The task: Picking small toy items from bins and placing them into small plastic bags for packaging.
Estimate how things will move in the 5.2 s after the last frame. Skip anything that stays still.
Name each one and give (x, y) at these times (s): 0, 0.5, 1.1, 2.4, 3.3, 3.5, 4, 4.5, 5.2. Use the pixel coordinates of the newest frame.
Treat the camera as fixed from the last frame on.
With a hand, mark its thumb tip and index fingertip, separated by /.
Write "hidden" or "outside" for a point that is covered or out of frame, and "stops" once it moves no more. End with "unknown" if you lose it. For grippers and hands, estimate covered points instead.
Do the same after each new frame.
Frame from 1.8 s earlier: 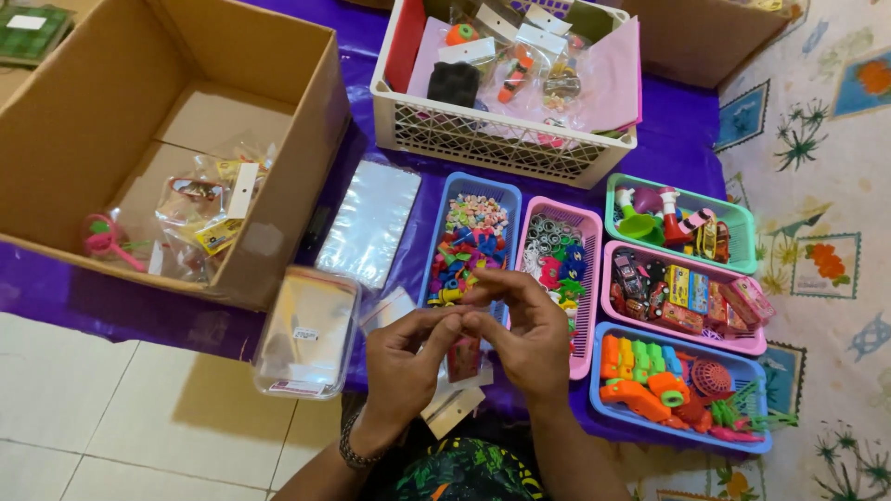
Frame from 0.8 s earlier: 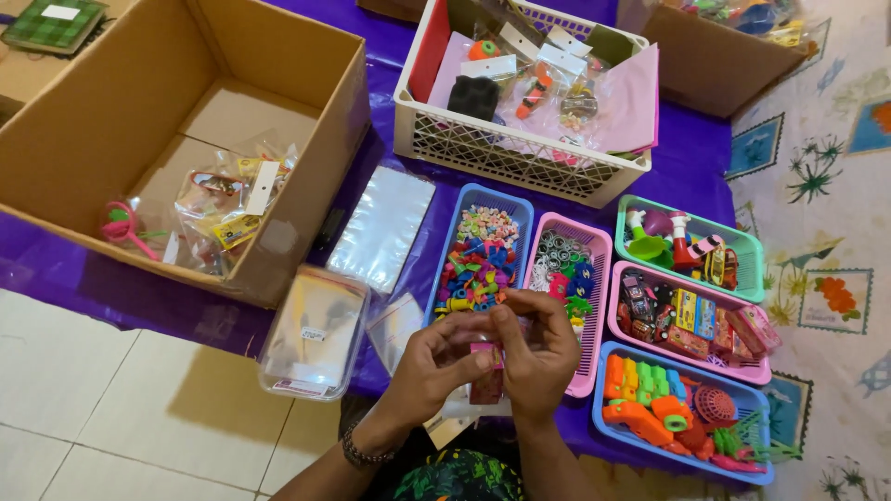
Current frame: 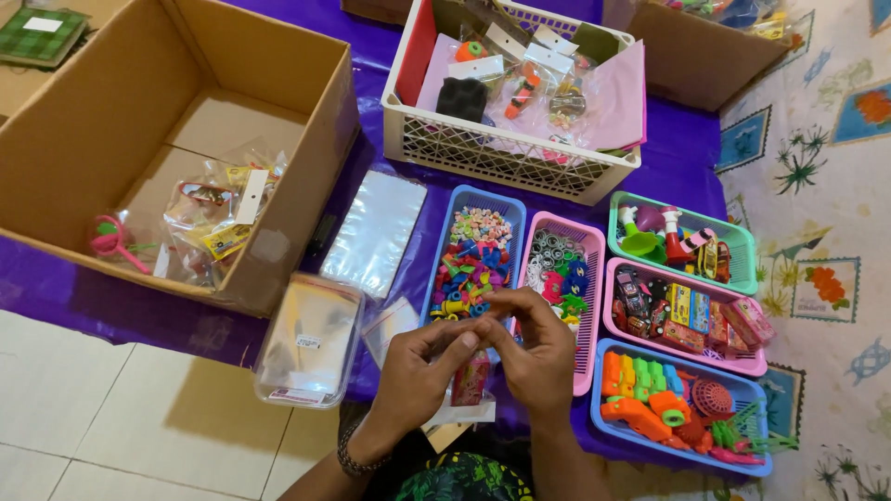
small pink toy box in a clear bag: (471, 377) (453, 381) (462, 373) (451, 354) (457, 360) (458, 372) (415, 324) (460, 355) (475, 343)
pile of clear bags with white header cards: (425, 372) (425, 372) (425, 372) (425, 372) (425, 372) (425, 372) (424, 377) (445, 388) (445, 388)
left hand: (476, 336)/(487, 320) (463, 338)/(473, 329) (467, 325)/(480, 313) (452, 328)/(460, 318) (463, 351)/(460, 345) (466, 355)/(460, 357) (402, 288)/(411, 282) (441, 310)/(455, 298) (448, 309)/(453, 288)
right hand: (478, 318)/(484, 298) (465, 319)/(467, 302) (476, 318)/(477, 307) (460, 320)/(461, 314) (469, 340)/(474, 340) (511, 335)/(509, 338) (464, 432)/(424, 418) (478, 306)/(477, 302) (504, 299)/(498, 297)

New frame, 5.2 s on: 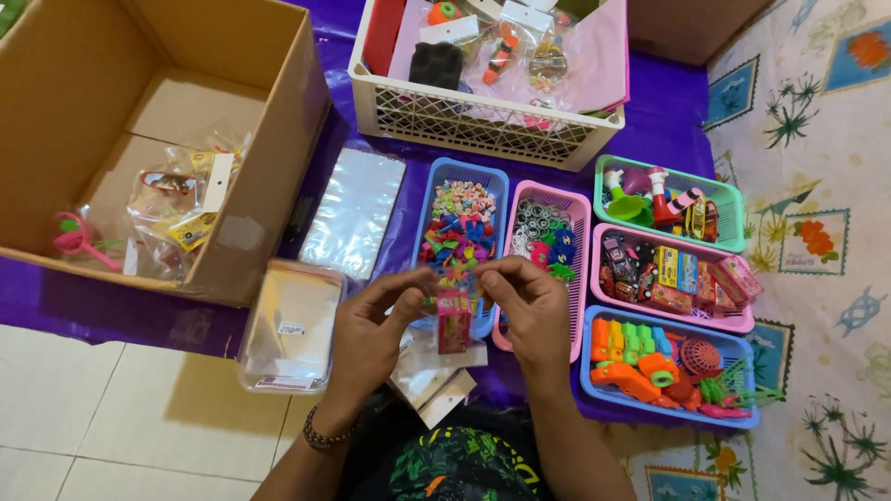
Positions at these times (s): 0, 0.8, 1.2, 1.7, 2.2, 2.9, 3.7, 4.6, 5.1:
small pink toy box in a clear bag: (452, 320) (468, 331) (479, 345) (513, 354) (482, 315) (498, 309) (483, 317) (484, 336) (373, 311)
left hand: (422, 287)/(427, 266) (422, 286)/(425, 274) (432, 313)/(434, 302) (431, 383)/(465, 377) (441, 319)/(448, 274) (493, 294)/(497, 285) (458, 293)/(484, 284) (450, 291)/(477, 300) (308, 280)/(345, 271)
right hand: (481, 273)/(474, 272) (492, 274)/(485, 270) (509, 303)/(510, 295) (609, 359)/(571, 355) (522, 311)/(559, 295) (514, 286)/(510, 294) (484, 286)/(494, 286) (517, 283)/(493, 301) (387, 333)/(389, 271)

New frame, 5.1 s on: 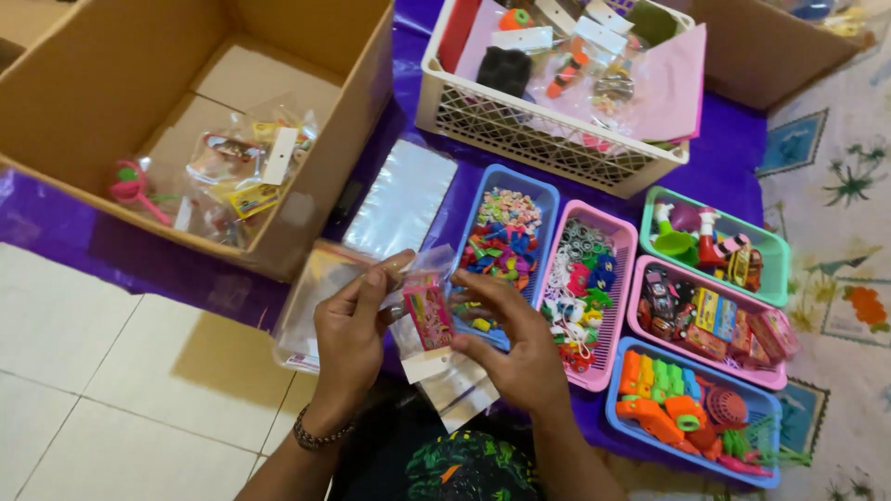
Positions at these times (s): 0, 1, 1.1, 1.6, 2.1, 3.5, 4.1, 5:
small pink toy box in a clear bag: (427, 309) (194, 192) (176, 207) stops
pile of clear bags with white header cards: (440, 365) (440, 365) (440, 365) (440, 349) (433, 343) (450, 348) stops
left hand: (377, 270)/(409, 265) (272, 294)/(290, 269) (275, 294)/(291, 271) (472, 425)/(473, 397) (474, 396)/(480, 381) (499, 458)/(503, 382) (474, 399)/(501, 386) (488, 436)/(500, 377)
right hand: (448, 334)/(458, 273) (212, 207)/(219, 201) (218, 211)/(215, 195) (500, 381)/(492, 375) (497, 409)/(489, 388) (515, 393)/(507, 388) (499, 398)/(500, 388) (485, 423)/(486, 383)

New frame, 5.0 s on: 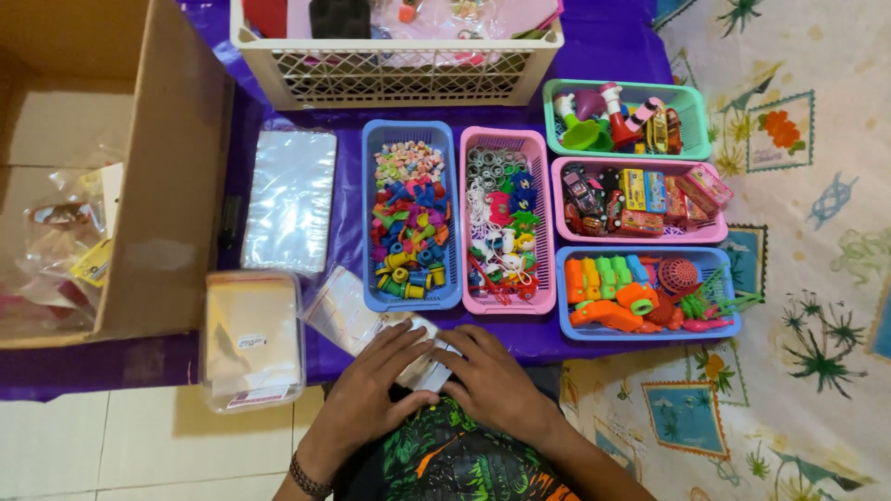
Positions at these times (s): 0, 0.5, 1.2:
pile of clear bags with white header cards: (379, 331) (376, 334) (369, 355)
left hand: (438, 401)/(433, 341) (387, 367)/(388, 336) (274, 342)/(276, 343)
right hand: (442, 386)/(428, 348) (475, 381)/(423, 354) (253, 288)/(257, 269)

